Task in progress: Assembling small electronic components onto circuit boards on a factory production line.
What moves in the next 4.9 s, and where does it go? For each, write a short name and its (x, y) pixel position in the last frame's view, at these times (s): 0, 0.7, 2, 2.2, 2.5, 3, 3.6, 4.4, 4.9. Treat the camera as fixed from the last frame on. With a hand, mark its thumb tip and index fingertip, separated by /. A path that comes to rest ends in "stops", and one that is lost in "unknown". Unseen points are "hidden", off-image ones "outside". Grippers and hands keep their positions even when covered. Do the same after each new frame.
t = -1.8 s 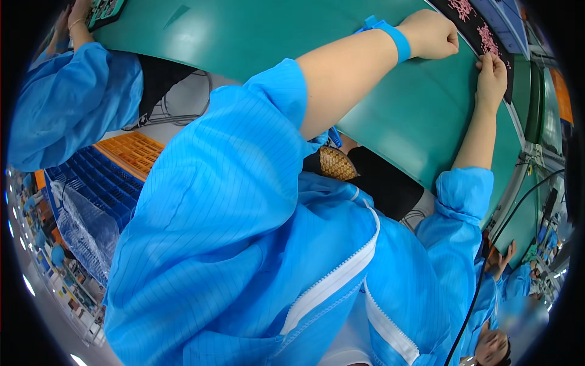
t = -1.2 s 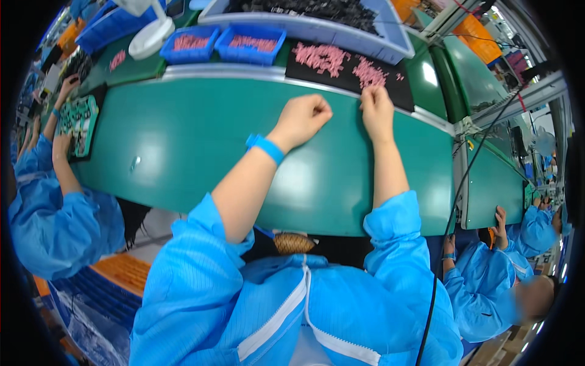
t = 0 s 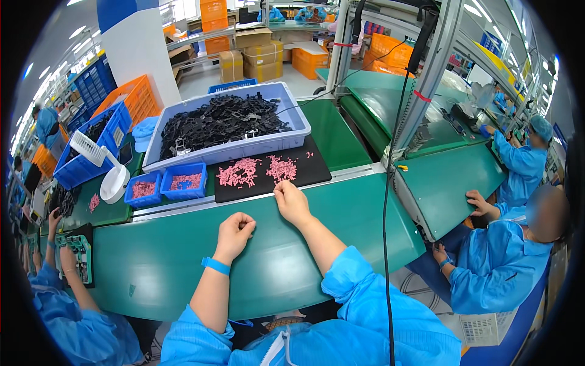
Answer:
right hand: (276, 191)/(279, 191) (270, 215)/(272, 214) stops

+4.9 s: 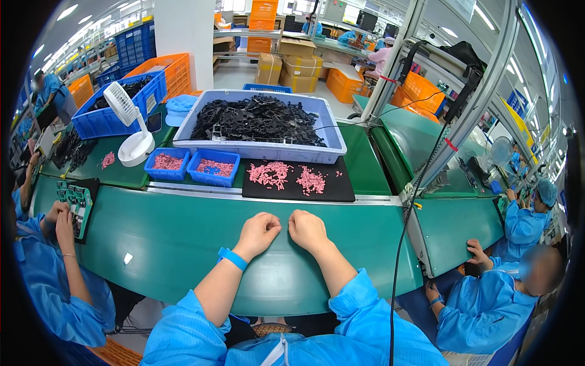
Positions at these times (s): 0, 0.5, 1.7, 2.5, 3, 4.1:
black tray with four green circuit board housings: (77, 205) (77, 205) (77, 205) (77, 205) (151, 237) (254, 286)
right hand: (292, 222)/(294, 222) (292, 222)/(295, 222) (293, 221)/(294, 221) (306, 207)/(308, 207) (302, 206)/(304, 206) (308, 212)/(310, 211)

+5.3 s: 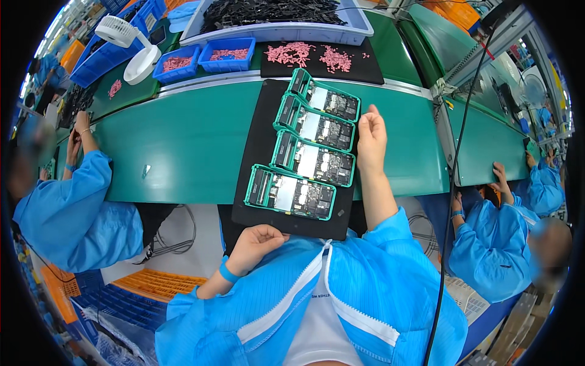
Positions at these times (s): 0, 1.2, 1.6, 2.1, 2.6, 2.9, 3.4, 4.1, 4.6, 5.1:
left hand: (282, 239)/(284, 238) (182, 212)/(179, 212) (271, 77)/(269, 73) (323, 112)/(321, 113) (323, 117)/(318, 118) (318, 123)/(319, 120) (312, 55)/(313, 48) (323, 73)/(324, 70) (325, 77)/(323, 75) (330, 144)/(328, 142)
right hand: (365, 117)/(362, 117) (336, 84)/(334, 83) (339, 93)/(336, 90) (338, 97)/(333, 88) (338, 97)/(332, 90) (338, 83)/(336, 77) (335, 74)/(336, 73) (340, 76)/(342, 75) (353, 93)/(353, 94) (352, 144)/(354, 142)

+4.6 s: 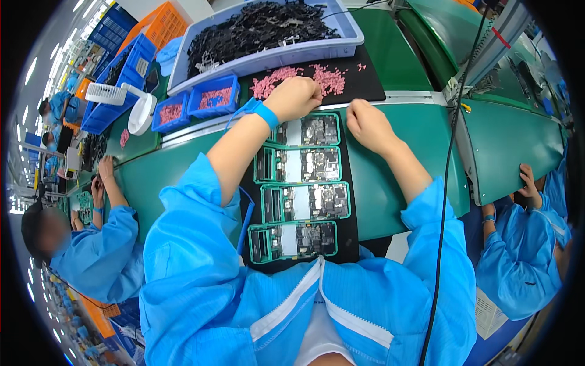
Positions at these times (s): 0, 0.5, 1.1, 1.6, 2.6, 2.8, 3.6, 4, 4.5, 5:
left hand: (317, 103)/(314, 101) (326, 184)/(323, 182) (329, 182)/(327, 181) (328, 186)/(324, 184) (326, 189)/(324, 186) (318, 177)/(318, 175) (282, 97)/(281, 92) (279, 97)/(275, 96) (306, 115)/(304, 113) (318, 128)/(316, 128)
right hand: (350, 116)/(351, 117) (353, 176)/(355, 174) (357, 174)/(357, 173) (359, 177)/(361, 175) (336, 233)/(328, 223) (337, 230)/(329, 223) (304, 96)/(306, 94) (307, 92)/(305, 89) (325, 95)/(329, 94) (353, 147)/(354, 146)

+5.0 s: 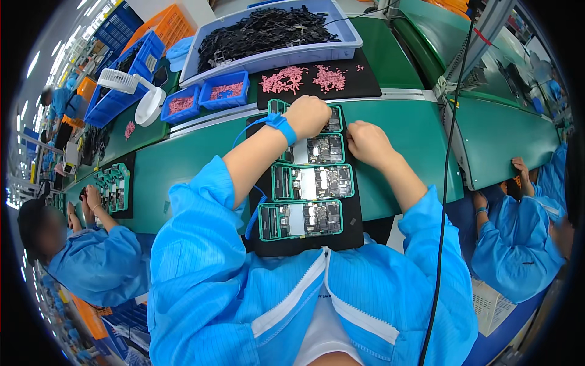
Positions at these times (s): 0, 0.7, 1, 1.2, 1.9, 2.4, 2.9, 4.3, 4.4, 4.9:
black tray with four green circuit board housings: (304, 174) (304, 174) (304, 174) (304, 174) (304, 174) (304, 174) (304, 174) (337, 170) (363, 165) (445, 146)
left hand: (321, 122)/(319, 122) (321, 126)/(324, 124) (320, 127)/(327, 123) (321, 128)/(327, 126) (310, 124)/(321, 121) (243, 129)/(246, 124) (243, 130)/(245, 127) (237, 133)/(240, 130) stops
right hand: (353, 139)/(354, 138) (339, 150)/(340, 147) (337, 154)/(337, 151) (337, 154)/(336, 152) (349, 146)/(332, 145) (352, 127)/(330, 121) (355, 198)/(336, 200) (393, 135)/(397, 132) (427, 144)/(431, 141) (485, 154)/(489, 163)

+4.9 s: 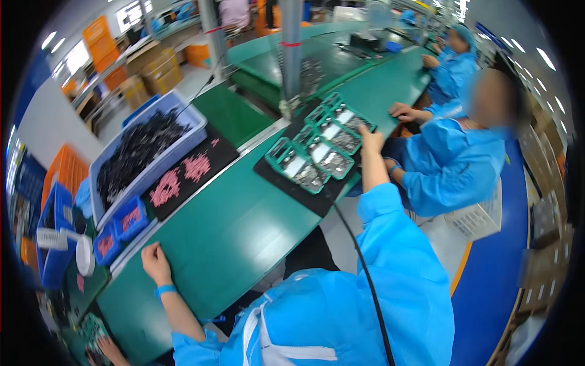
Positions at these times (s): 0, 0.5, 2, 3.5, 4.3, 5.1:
black tray with four green circuit board housings: (315, 151) (358, 105) stops
black tray with four green circuit board housings: (95, 335) (95, 335) (129, 303) (146, 301) (211, 267) (184, 240)
left hand: (157, 249)/(157, 246) (157, 253)/(158, 250) (144, 304)/(152, 297) (113, 322)/(115, 326) (255, 308)/(265, 300) (154, 273)/(153, 269)
right hand: (357, 126)/(367, 128) (283, 212)/(280, 203) (251, 243)/(245, 238) (173, 299)/(173, 288) (207, 183)/(207, 184) (200, 182)/(201, 179)

